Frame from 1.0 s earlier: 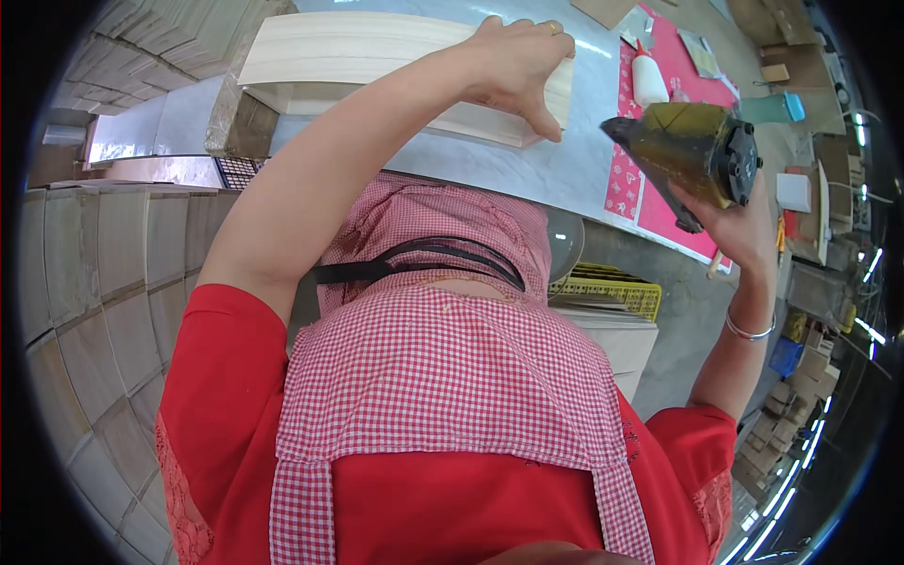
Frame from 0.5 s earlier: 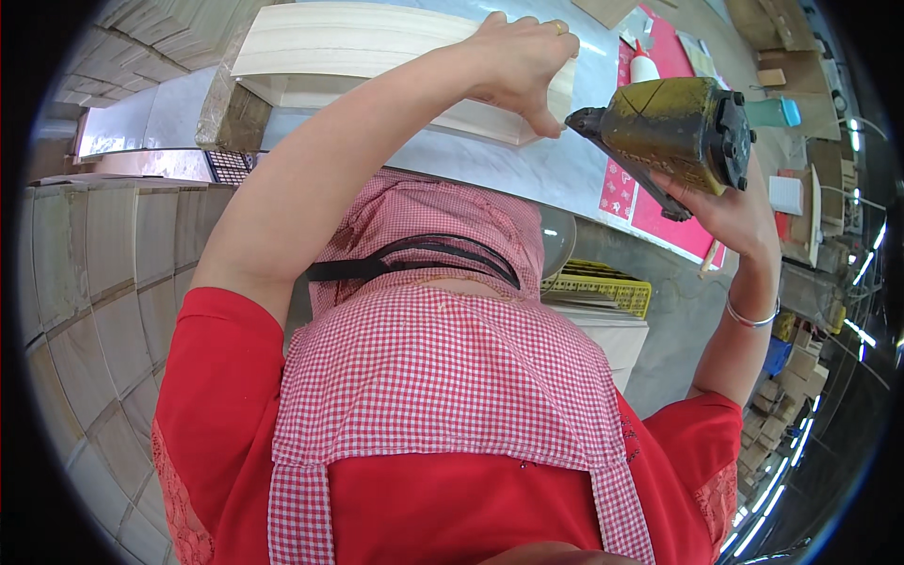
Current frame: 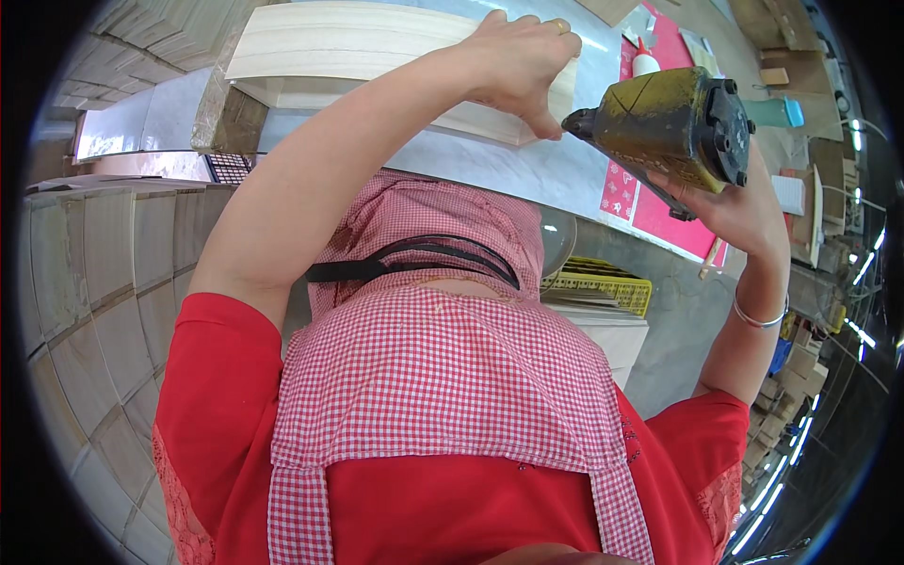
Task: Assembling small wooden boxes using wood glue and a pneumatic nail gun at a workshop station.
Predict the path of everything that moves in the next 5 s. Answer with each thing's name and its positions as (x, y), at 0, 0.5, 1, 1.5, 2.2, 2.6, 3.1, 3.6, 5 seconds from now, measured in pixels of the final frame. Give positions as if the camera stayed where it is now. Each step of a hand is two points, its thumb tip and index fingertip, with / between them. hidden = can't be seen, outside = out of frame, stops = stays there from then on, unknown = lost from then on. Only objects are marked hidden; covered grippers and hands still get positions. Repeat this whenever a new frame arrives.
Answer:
long pale wooden box frame: (396, 61) (397, 63) (395, 61) (395, 63) (405, 67) (557, 84) (518, 86) (518, 89) (518, 94)
yellow and black pneumatic nail gun: (661, 130) (672, 80) (666, 67) (659, 55) (735, 151) (750, 174) (717, 106) (632, 19) (632, 20)
right hand: (658, 179)/(678, 130) (666, 126)/(681, 88) (662, 105)/(674, 76) (659, 94)/(670, 65) (717, 185)/(734, 149) (729, 223)/(748, 191) (718, 158)/(722, 119) (640, 83)/(629, 39) (642, 79)/(640, 51)

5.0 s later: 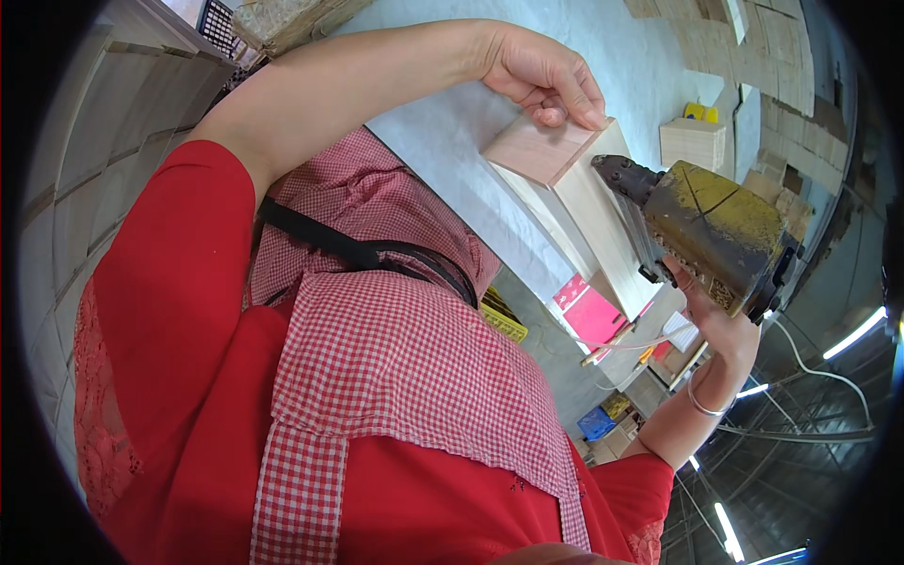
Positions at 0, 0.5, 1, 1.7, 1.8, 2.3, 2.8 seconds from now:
yellow and black pneumatic nail gun: (703, 230) (704, 223) (702, 225) (719, 190) (719, 186) (716, 216) (681, 242)
left hand: (599, 130)/(588, 133) (537, 196)/(603, 110) (536, 192)/(604, 115) (533, 195)/(604, 114) (532, 195)/(603, 115) (531, 196)/(596, 93) (538, 151)/(579, 97)
right hand: (672, 271)/(687, 250) (673, 265)/(683, 242) (674, 260)/(689, 231) (689, 224)/(706, 198) (690, 222)/(705, 198) (678, 252)/(702, 221) (647, 286)/(674, 245)

